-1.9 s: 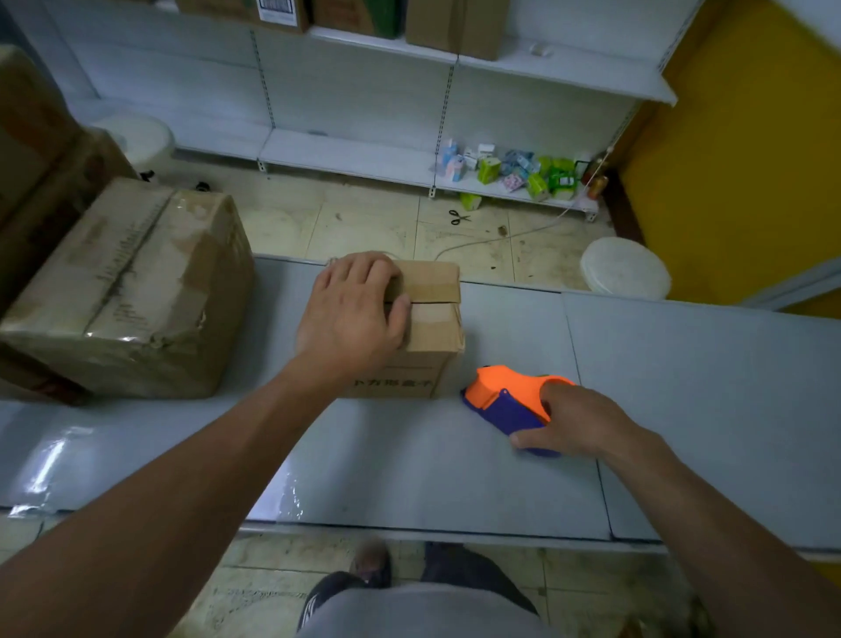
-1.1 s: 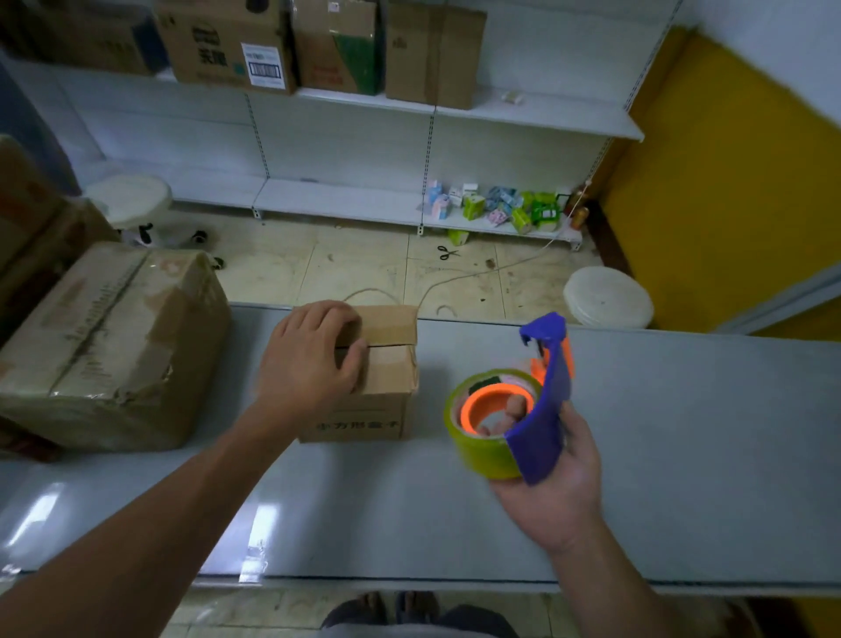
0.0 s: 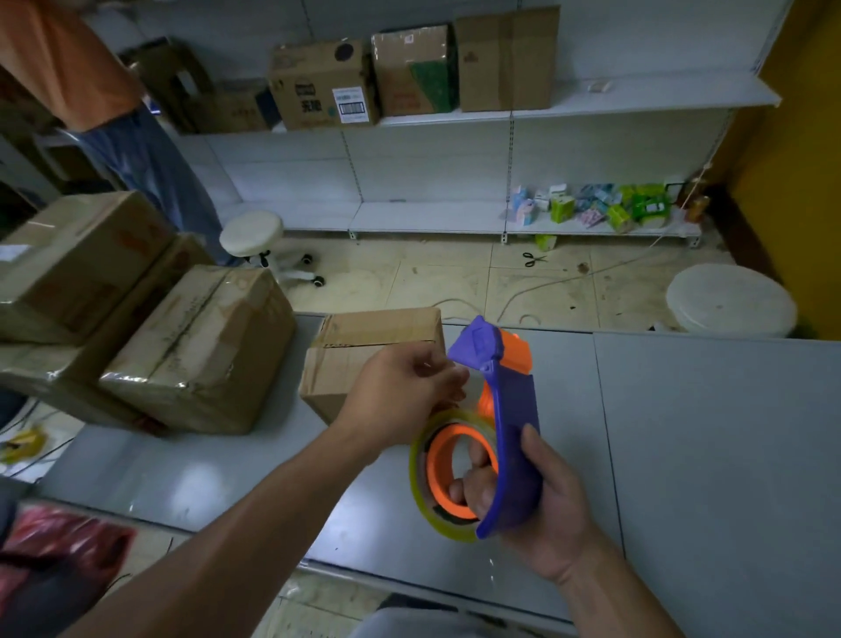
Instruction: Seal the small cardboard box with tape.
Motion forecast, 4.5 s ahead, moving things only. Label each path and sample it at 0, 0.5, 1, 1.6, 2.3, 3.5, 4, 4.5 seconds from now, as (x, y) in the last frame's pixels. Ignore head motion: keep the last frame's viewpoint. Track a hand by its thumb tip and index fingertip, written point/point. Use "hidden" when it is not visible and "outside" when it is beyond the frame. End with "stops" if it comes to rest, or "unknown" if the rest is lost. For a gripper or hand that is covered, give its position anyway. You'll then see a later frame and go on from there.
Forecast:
orange and blue tape dispenser: (484, 431) (487, 406) (453, 368) (398, 308) (407, 318) (420, 328) (431, 341) (508, 345)
left hand: (460, 371)/(456, 384) (423, 338)/(427, 349) (305, 295)/(312, 308) (283, 328)/(293, 339) (307, 344)/(313, 353) (350, 402)/(354, 286) (360, 403)/(368, 303) (364, 410)/(373, 311)
right hand: (527, 449)/(463, 459) (510, 436)/(474, 447) (451, 374)/(472, 391) (373, 298)/(438, 328) (380, 310)/(446, 338) (399, 331)/(439, 343) (421, 334)/(458, 368) (511, 341)/(522, 373)

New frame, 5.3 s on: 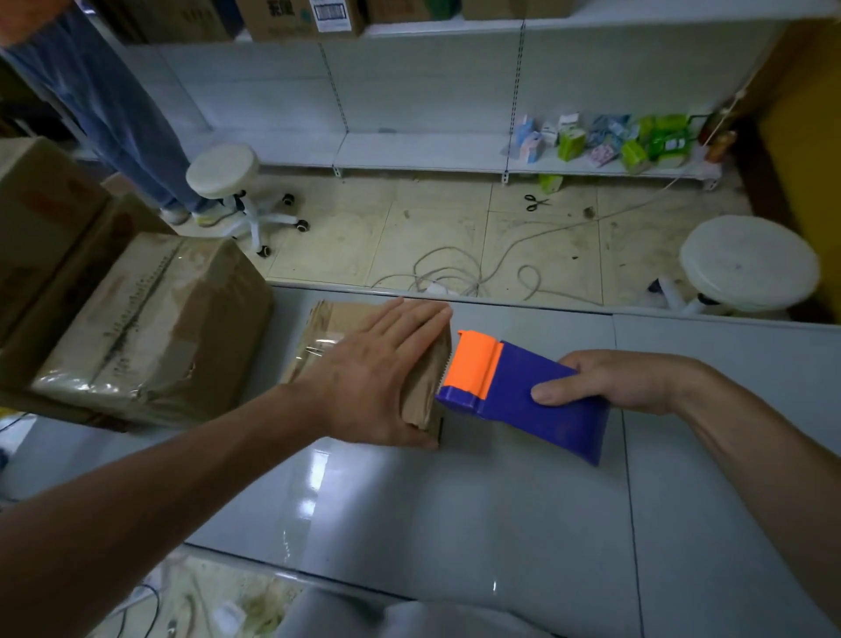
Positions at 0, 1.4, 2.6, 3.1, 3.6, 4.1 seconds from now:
small cardboard box: (372, 372) (372, 372) (352, 373) (366, 374) (334, 381) (346, 375)
orange and blue tape dispenser: (526, 392) (560, 431) (535, 439) (535, 439) (535, 439) (560, 447)
left hand: (443, 440)/(444, 312) (422, 458)/(438, 306) (305, 298)/(350, 321) (296, 313)/(341, 341) (384, 380)/(398, 308) (362, 366)/(292, 296)
right hand: (537, 399)/(535, 420) (532, 472)/(577, 468) (414, 304)/(449, 273) (432, 371)/(396, 387) (540, 420)/(541, 396) (355, 354)/(396, 298)

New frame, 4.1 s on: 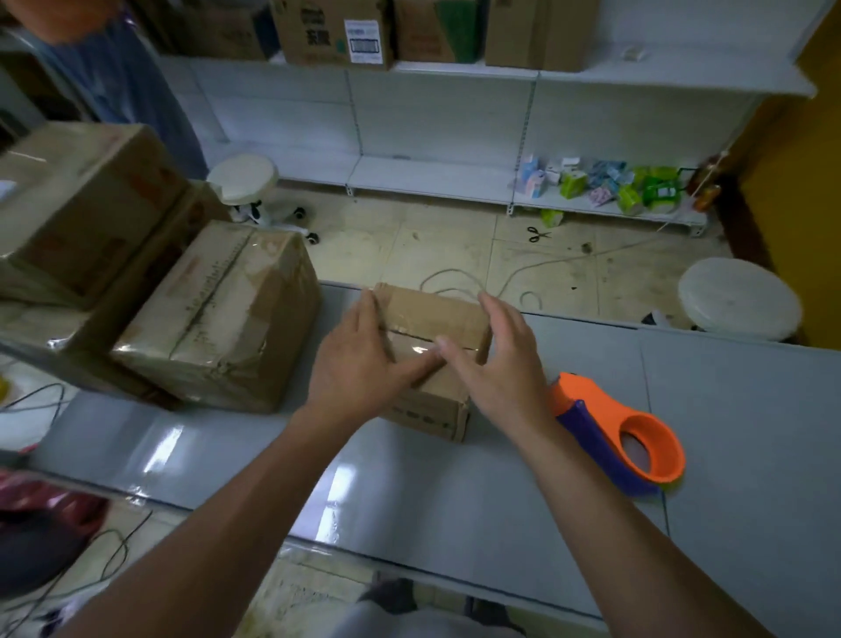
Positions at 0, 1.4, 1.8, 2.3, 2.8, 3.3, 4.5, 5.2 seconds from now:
small cardboard box: (423, 358) (425, 384) (415, 375) (439, 370) stops
orange and blue tape dispenser: (618, 434) (618, 434) (618, 434) (615, 429) (615, 433) (557, 540) (424, 524) (565, 445)
left hand: (448, 346)/(374, 284) (471, 324)/(449, 275) (501, 322)/(473, 271) (526, 347)/(527, 301) (528, 346)/(528, 302) (488, 422)/(493, 409) (404, 397)/(416, 416) (380, 350)/(389, 334)
right hand: (439, 336)/(473, 292) (478, 361)/(477, 327) (460, 404)/(467, 350) (581, 449)/(607, 450) (596, 444)/(625, 440) (629, 581)/(561, 515) (449, 618)/(428, 545) (597, 491)/(560, 439)

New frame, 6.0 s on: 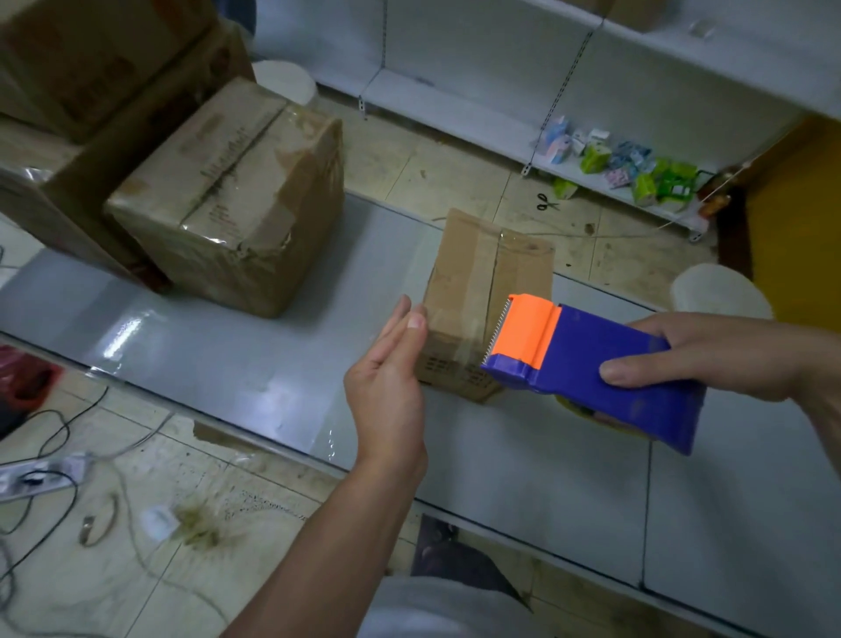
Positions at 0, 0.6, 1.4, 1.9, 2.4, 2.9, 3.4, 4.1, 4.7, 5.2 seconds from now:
orange and blue tape dispenser: (594, 368) (589, 370) (597, 372) (594, 381) (670, 407) (682, 411) (748, 387) (592, 405) (596, 410) (596, 410)
left hand: (424, 314)/(425, 302) (419, 328)/(405, 309) (453, 200)/(425, 163) (513, 243)/(514, 221) (516, 252)/(513, 221) (519, 259)/(519, 224) (523, 266)/(522, 226) (539, 283)/(538, 242) (461, 280)/(475, 246) (456, 296)/(439, 247)
right hand: (616, 375)/(586, 385) (610, 392)/(578, 391) (609, 385)/(577, 385) (596, 388)/(571, 391) (686, 423)/(638, 414) (658, 425)/(654, 421) (694, 379)/(744, 387) (585, 415)/(616, 407) (550, 309)/(516, 282) (543, 311)/(552, 275)

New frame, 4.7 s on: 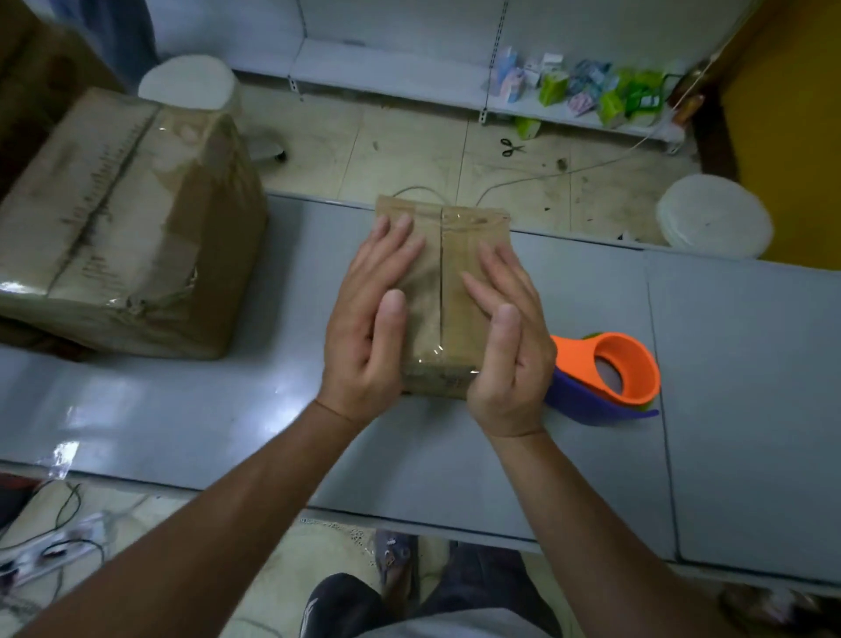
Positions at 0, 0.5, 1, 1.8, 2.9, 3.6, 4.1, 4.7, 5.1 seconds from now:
small cardboard box: (440, 296) (438, 300) (438, 337) (431, 320) (418, 310) (418, 303) (427, 292) (450, 278) (455, 264)
left hand: (399, 284)/(410, 236) (394, 308)/(373, 242) (440, 394)/(411, 244) (411, 342)/(368, 269) (378, 341)/(352, 340) (403, 350)/(386, 293) (364, 342)/(343, 341) (372, 299)/(376, 279) (359, 267)/(383, 276)
right hand: (512, 297)/(470, 267) (505, 301)/(510, 249) (461, 376)/(509, 279) (494, 363)/(517, 361) (496, 342)/(512, 363) (457, 330)/(524, 362) (497, 333)/(513, 361) (494, 336)/(507, 354) (489, 336)/(500, 357)

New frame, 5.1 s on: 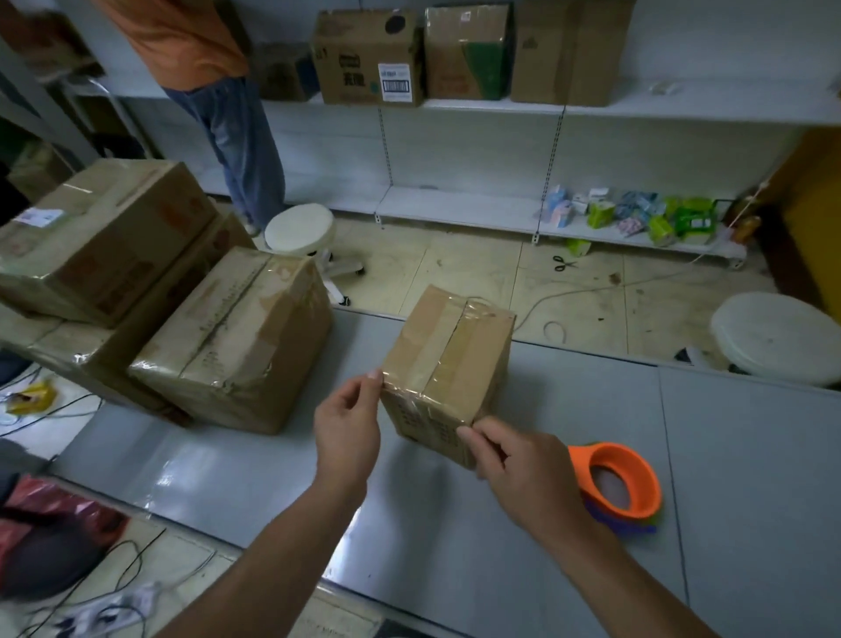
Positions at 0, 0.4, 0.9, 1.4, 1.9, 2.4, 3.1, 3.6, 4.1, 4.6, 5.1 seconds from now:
small cardboard box: (447, 372) (450, 358) (421, 370) (430, 387) (432, 368) stops
orange and blue tape dispenser: (602, 485) (602, 485) (602, 485) (602, 485) (567, 481) (577, 480) (571, 486) (566, 494) (579, 494) (582, 497) (637, 488)
left hand: (376, 370)/(392, 378) (372, 339)/(365, 333) (386, 335)/(388, 316) (439, 339)/(434, 297) (439, 341)/(433, 296) (443, 345)/(438, 298) (441, 345)/(435, 299) (557, 421)/(538, 384) (610, 459)/(600, 447) (543, 439)/(565, 445) (554, 393)/(569, 399)
right hand: (465, 431)/(482, 452) (521, 290)/(528, 271) (450, 402)/(438, 394) (467, 432)/(482, 398) (547, 499)/(590, 464) (559, 505)/(597, 469) (631, 516)/(573, 479) (631, 536)/(572, 499) (627, 541)/(560, 514) (620, 556)/(550, 520) (685, 554)/(616, 520)

